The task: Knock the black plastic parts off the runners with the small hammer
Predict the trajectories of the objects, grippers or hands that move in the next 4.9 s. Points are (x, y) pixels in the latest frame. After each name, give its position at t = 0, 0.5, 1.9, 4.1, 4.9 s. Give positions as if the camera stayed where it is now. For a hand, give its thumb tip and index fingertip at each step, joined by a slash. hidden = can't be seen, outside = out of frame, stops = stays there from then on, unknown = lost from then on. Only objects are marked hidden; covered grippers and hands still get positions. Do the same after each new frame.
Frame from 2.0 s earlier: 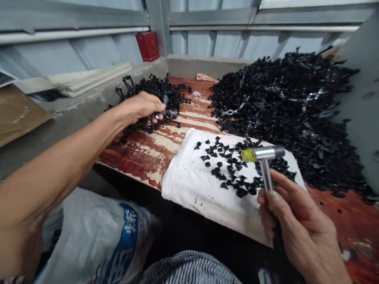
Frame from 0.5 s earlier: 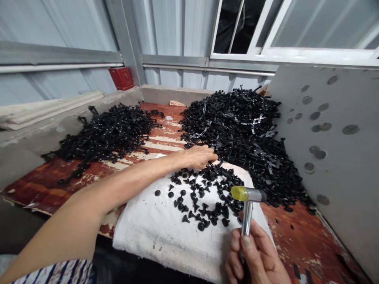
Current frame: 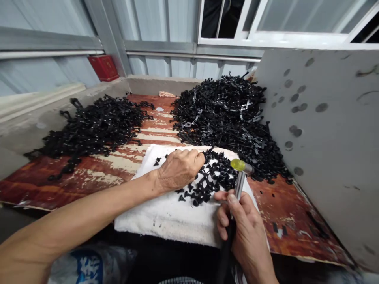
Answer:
small hammer with yellow tip: (236, 201) (238, 214) (226, 209) hidden (171, 176)
black plastic branched runner: (206, 156) (209, 192) (138, 178) stops
left hand: (191, 160)/(197, 159) (201, 192)/(197, 194) (143, 179)/(137, 175) (144, 180)/(135, 175) (145, 179)/(141, 175)
right hand: (230, 193)/(224, 196) (224, 201)/(230, 203) (209, 209)/(217, 202) unknown

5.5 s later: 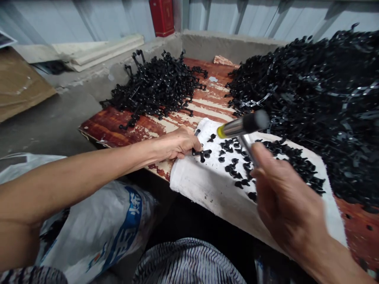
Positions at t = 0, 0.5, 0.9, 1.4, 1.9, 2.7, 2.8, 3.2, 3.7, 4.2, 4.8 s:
small hammer with yellow tip: (253, 156) (247, 157) (230, 157) (242, 160) (290, 201) (279, 204) (279, 198) (260, 182) (264, 183) (282, 213) (277, 213)
black plastic branched runner: (197, 149) (195, 150) (194, 148) (194, 156) (204, 165) (206, 169) (211, 174) (223, 190) (214, 178) (210, 166) (211, 167)
left hand: (200, 151)/(195, 144) (199, 152)/(194, 145) (194, 146)/(194, 136) (205, 159)/(198, 158) (218, 163)/(216, 161) (220, 167)/(223, 151) (224, 173)/(229, 156) (234, 191)/(235, 168) (225, 171)/(218, 180) (218, 159)/(215, 166) (219, 159)/(216, 166)
right hand: (253, 177)/(246, 143) (252, 176)/(237, 148) (247, 176)/(226, 154) (254, 175)/(237, 151) (292, 207)/(277, 181) (282, 205)/(267, 181) (278, 198)/(264, 179) (249, 174)/(251, 176) (248, 180)/(248, 177) (268, 205)/(266, 208) (264, 203)/(262, 206)

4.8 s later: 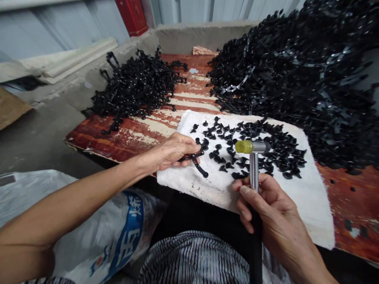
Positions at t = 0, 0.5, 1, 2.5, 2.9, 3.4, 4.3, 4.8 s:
small hammer with yellow tip: (255, 189) (253, 187) (246, 157) (227, 156) (229, 153) (271, 170) (265, 188) (264, 189)
black plastic branched runner: (194, 156) (192, 155) (192, 155) (195, 152) (199, 155) (198, 148) (187, 152) (184, 155)
left hand: (201, 148)/(198, 155) (199, 149)/(195, 156) (199, 150)/(195, 156) (204, 144)/(204, 149) (210, 152)/(210, 155) (207, 146)/(206, 148) (195, 154)/(193, 156) (192, 155)/(190, 156)
right hand: (240, 182)/(243, 186) (242, 183)/(244, 186) (250, 170)/(235, 143) (216, 156)/(220, 160) (217, 150)/(220, 153) (257, 165)/(258, 171) (254, 185)/(251, 188) (252, 185)/(250, 186)

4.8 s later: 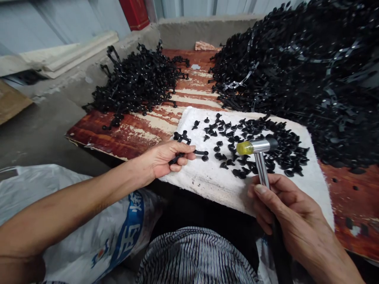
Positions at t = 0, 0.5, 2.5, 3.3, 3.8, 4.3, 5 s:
small hammer with yellow tip: (265, 185) (265, 186) (224, 164) (227, 166) (280, 177) stops
black plastic branched runner: (185, 151) (185, 152) (183, 156) (186, 162) (194, 145) stops
left hand: (193, 151)/(191, 152) (194, 152)/(192, 154) (195, 152)/(194, 156) (193, 161)/(186, 165) (208, 142)/(197, 143) (210, 143)/(201, 143) (210, 142)/(201, 143)
right hand: (253, 182)/(250, 183) (252, 183)/(250, 185) (251, 187)/(231, 155) (246, 184)/(226, 159) (279, 183)/(276, 159) (277, 183)/(274, 158) (276, 181)/(271, 157)

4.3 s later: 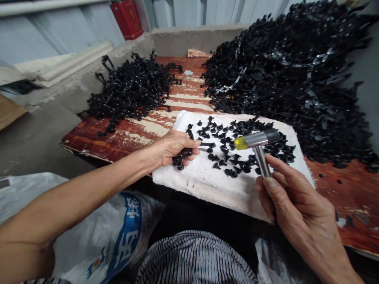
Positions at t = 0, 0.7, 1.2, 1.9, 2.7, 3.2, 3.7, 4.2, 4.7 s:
small hammer with yellow tip: (266, 174) (265, 174) (255, 166) (263, 153) (251, 154) (270, 162) (291, 170) (317, 180) (312, 188)
black plastic branched runner: hidden hidden hidden hidden hidden hidden (218, 93) (270, 174) (262, 178)
left hand: (203, 144)/(193, 145) (203, 144)/(194, 145) (201, 145)/(192, 144) (201, 145)/(191, 144) (195, 137)/(188, 138) (200, 90)/(203, 89) (216, 93)/(212, 101) (264, 180)/(254, 186) (291, 177)/(269, 179)
right hand: (264, 180)/(261, 157) (264, 179)/(258, 156) (256, 178)/(247, 153) (261, 171)/(247, 139) (256, 165)/(245, 143) unknown

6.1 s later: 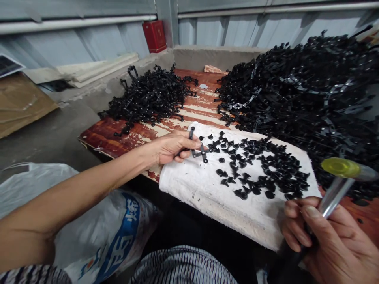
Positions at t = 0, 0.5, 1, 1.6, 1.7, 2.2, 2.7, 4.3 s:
black plastic branched runner: (196, 147) (189, 142) (190, 137) (183, 140) (183, 141) (193, 131) (183, 135) (180, 144)
left hand: (200, 148)/(196, 144) (194, 142)/(191, 138) (196, 138)/(192, 132) (190, 142)/(185, 134) (190, 144)/(185, 137) (200, 134)/(196, 127) (189, 138)/(184, 132) (186, 147)/(181, 142)

